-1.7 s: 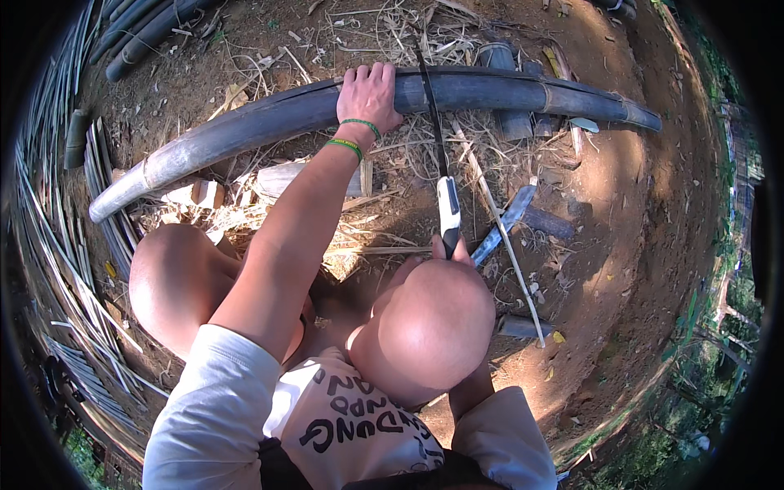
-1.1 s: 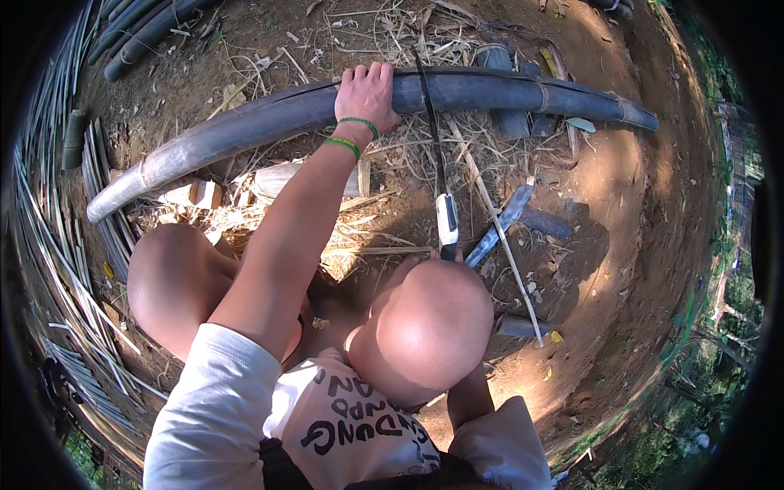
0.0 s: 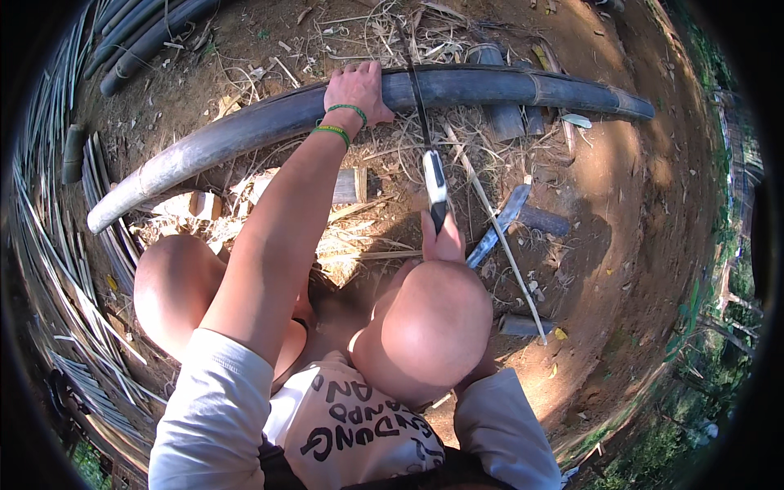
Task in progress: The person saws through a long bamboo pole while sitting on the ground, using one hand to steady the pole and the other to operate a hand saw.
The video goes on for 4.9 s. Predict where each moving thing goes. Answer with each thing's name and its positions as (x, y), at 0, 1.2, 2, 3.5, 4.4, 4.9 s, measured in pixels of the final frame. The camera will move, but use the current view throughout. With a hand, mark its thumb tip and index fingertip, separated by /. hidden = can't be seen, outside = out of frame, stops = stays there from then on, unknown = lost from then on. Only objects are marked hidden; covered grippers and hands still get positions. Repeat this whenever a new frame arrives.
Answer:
hand saw with white and black handle: (429, 146) (421, 99) (440, 171) (455, 204) (461, 225) (436, 134)
long dark bamboo pole: (360, 94) (363, 91) (368, 95) (363, 109) (363, 117) (360, 116)
left hand: (392, 115)/(378, 71) (393, 113)/(378, 69) (392, 111)/(379, 69) (377, 131)/(376, 83) (390, 134)/(378, 90) (389, 134)/(376, 92)
right hand: (428, 216)/(438, 222) (423, 173)/(430, 183) (426, 230)/(437, 235) (448, 239)/(451, 234) (451, 241)/(466, 231) (432, 164)/(444, 156)

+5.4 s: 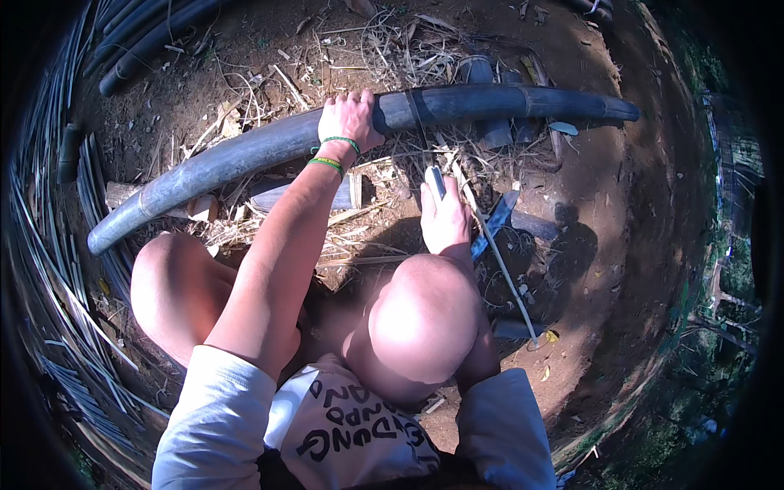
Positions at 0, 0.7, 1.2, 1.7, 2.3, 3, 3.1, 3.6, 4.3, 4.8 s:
hand saw with white and black handle: (430, 162) (428, 143) (435, 200) (446, 233) (443, 227) (440, 226) (434, 199) (442, 230) (439, 228) (433, 177)
right hand: (426, 191)/(439, 185) (421, 178)/(434, 170) (428, 224)/(442, 216) (438, 255)/(451, 245) (434, 251)/(451, 238) (432, 250)/(449, 241) (421, 217)/(437, 207) (432, 250)/(447, 240) (430, 250)/(448, 243) (427, 203)/(442, 195)

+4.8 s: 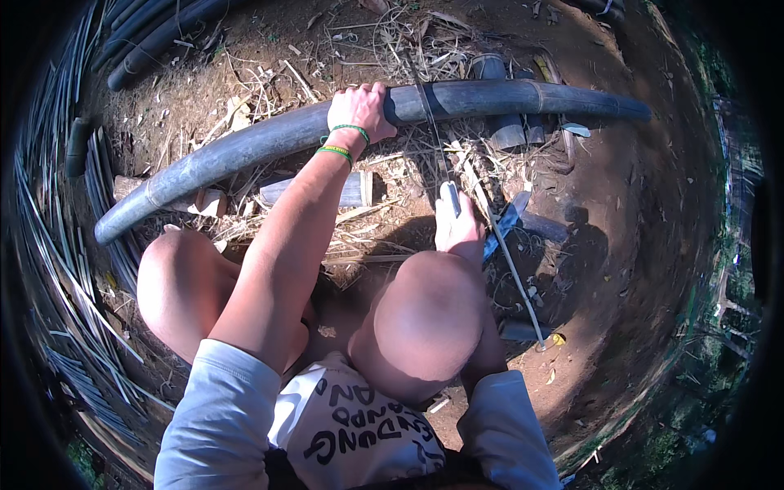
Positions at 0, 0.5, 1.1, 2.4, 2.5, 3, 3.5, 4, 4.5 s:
hand saw with white and black handle: (445, 175) (433, 114) (434, 121) (452, 206) (449, 219) (437, 146) (433, 105) (446, 193) (466, 228)
right hand: (439, 201)/(454, 194) (425, 145)/(437, 138) (425, 151)/(438, 146) (441, 229)/(456, 220) (441, 246)/(458, 236) (435, 180)/(447, 173) (424, 136)/(438, 131) (439, 216)/(452, 208) (450, 244)/(465, 236)

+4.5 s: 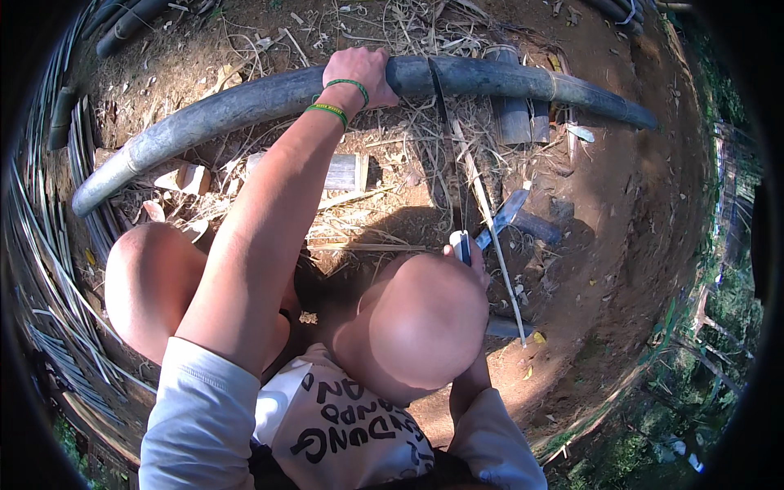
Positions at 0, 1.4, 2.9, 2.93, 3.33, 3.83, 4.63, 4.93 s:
hand saw with white and black handle: (457, 219) (443, 206) (430, 95) (427, 83) (430, 94) (428, 109) (428, 76) (443, 193)
right hand: (440, 235)/(455, 227) (445, 220)/(447, 222) (421, 122)/(434, 121) (419, 105)/(431, 106) (423, 118)/(435, 120) (423, 133)/(431, 130) (419, 102)/(431, 102) (438, 213)/(448, 210)

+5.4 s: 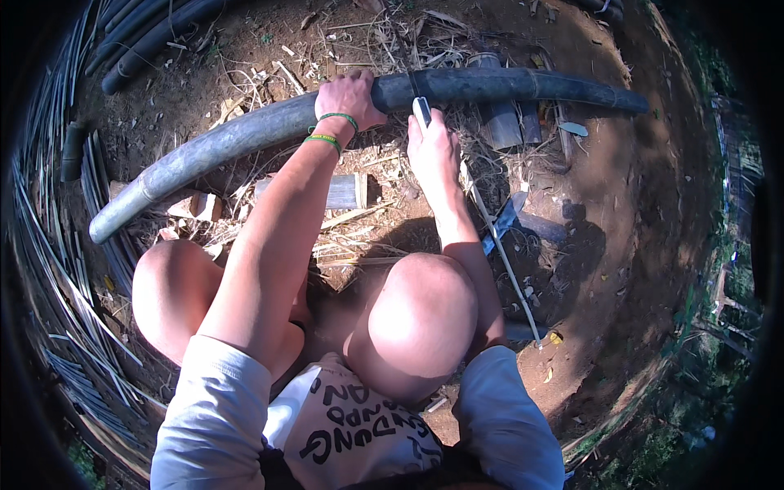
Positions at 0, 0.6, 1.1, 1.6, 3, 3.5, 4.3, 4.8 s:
hand saw with white and black handle: (416, 94) (421, 90) (438, 190) (440, 192) (436, 195) (419, 115) (411, 92) (435, 186)
right hand: (413, 120)/(425, 117) (417, 111)/(429, 111) (431, 218)/(445, 209) (434, 207)/(443, 207) (428, 219)/(442, 209) (414, 140)/(428, 137) (406, 114)/(418, 113) (434, 206)/(440, 204)

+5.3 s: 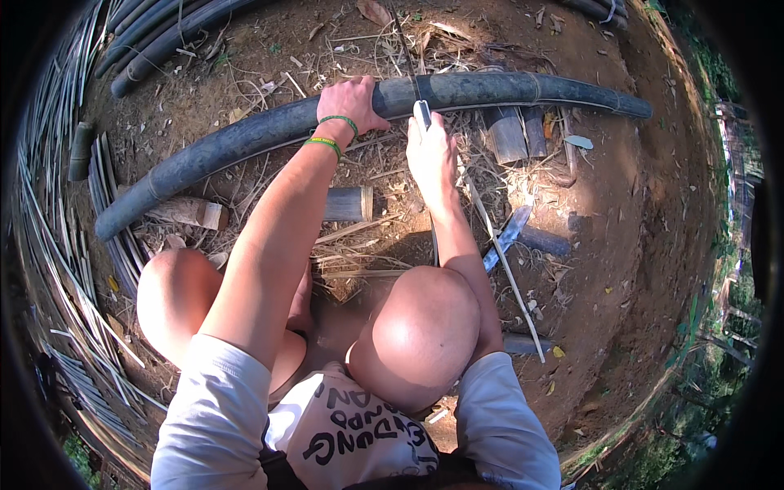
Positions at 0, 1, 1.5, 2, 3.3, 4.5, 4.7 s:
hand saw with white and black handle: (419, 99) (440, 209) (414, 94) (423, 104) (432, 176) (418, 101) (433, 185)
right hand: (413, 120)/(426, 119) (432, 233)/(447, 224) (412, 123)/(422, 121) (417, 127)/(427, 126) (426, 198)/(434, 194) (414, 126)/(429, 126) (427, 215)/(438, 208)

